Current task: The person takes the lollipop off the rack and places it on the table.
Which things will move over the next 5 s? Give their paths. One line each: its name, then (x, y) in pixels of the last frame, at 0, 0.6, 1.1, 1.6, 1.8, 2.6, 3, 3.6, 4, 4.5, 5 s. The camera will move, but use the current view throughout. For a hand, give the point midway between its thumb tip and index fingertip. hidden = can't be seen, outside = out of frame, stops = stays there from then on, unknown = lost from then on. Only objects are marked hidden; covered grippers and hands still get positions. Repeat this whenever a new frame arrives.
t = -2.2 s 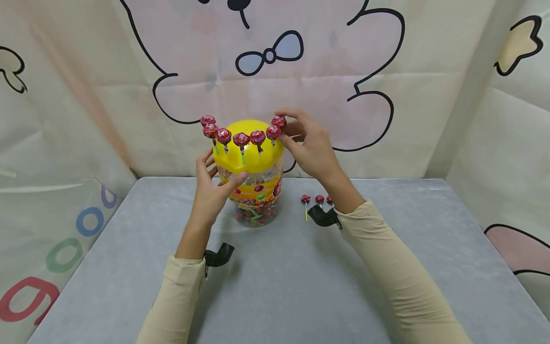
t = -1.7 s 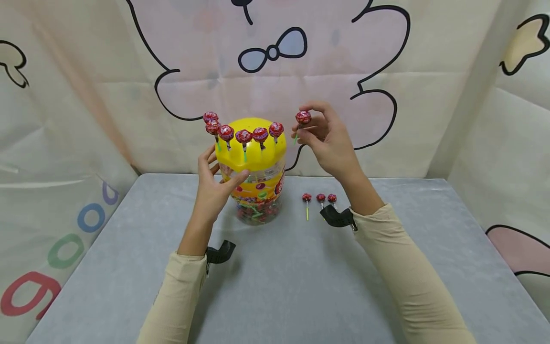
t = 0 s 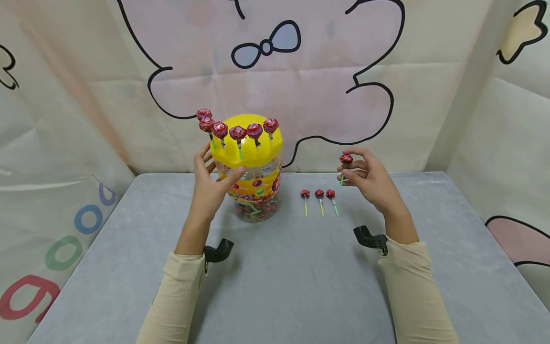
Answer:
red lollipop with green stick: (345, 163) (350, 171) (354, 175) (350, 187) (349, 190) (346, 196) stops
right hand: (346, 162) (352, 169) (356, 172) (352, 184) (351, 187) (348, 192) (349, 192) (347, 186) (295, 165) (282, 165) (281, 165)

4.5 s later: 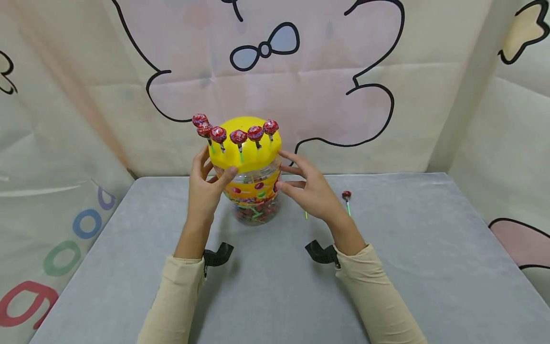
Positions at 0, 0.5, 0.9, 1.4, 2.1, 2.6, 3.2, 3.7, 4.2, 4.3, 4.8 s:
red lollipop with yellow stick: (271, 130) (274, 127) (275, 126) (278, 121) (280, 113) (280, 112) (280, 108) (289, 109) (303, 126) (306, 130) (327, 154)
red lollipop with yellow-green stick: (256, 137) (261, 135) (263, 134) (269, 131) (277, 123) stops
red lollipop with green stick: (239, 140) (245, 140) (247, 141) (254, 139) (265, 133) stops
right hand: (281, 168) (280, 168) (279, 171) (280, 170) (281, 164) (292, 136) (282, 109) (290, 106) (303, 123) (307, 126) (328, 149)

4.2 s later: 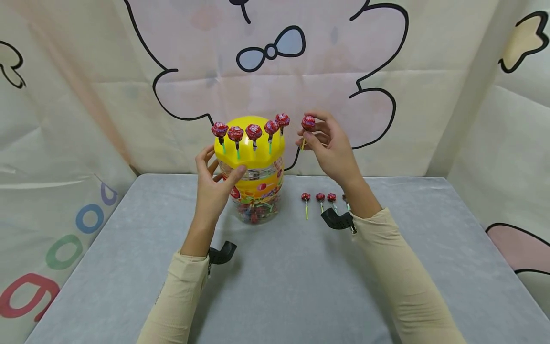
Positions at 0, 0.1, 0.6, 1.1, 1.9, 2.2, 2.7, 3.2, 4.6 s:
red lollipop with yellow stick: (308, 127) (311, 131) (331, 155) (339, 162) (369, 171) (370, 175) (367, 182) (363, 190) (363, 201)
right hand: (307, 124) (311, 127) (332, 150) (340, 158) (370, 167) (373, 171) (370, 180) (365, 187) (367, 198)

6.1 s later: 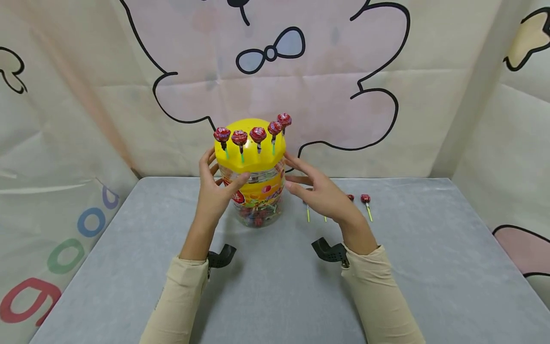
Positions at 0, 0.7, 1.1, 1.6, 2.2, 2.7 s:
red lollipop with yellow-green stick: (284, 122) (283, 117) (280, 112) (277, 108) stops
red lollipop with green stick: (274, 132) (276, 129) (275, 123) (275, 120) stops
right hand: (287, 168) (284, 170) (281, 168) (280, 169) (282, 110) (282, 104)

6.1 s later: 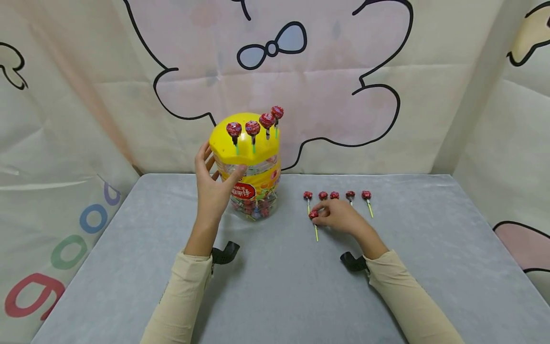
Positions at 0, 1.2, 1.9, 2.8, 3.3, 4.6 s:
red lollipop with green stick: (278, 116) (277, 116) (277, 113) (276, 110) (290, 110) (325, 179)
right hand: (317, 219) (280, 167) (283, 155) (275, 109) (287, 104) (327, 175)

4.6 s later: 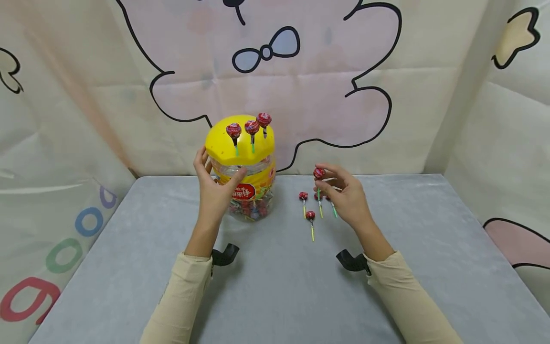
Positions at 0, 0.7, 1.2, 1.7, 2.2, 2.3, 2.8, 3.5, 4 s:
red lollipop with green stick: (319, 179) (329, 175) (334, 189) (330, 201) (325, 211) (325, 214) (326, 219) (328, 223) (328, 223)
right hand: (321, 175) (331, 171) (335, 187) (331, 199) (328, 211) (327, 213) (328, 217) (318, 207) (281, 169)

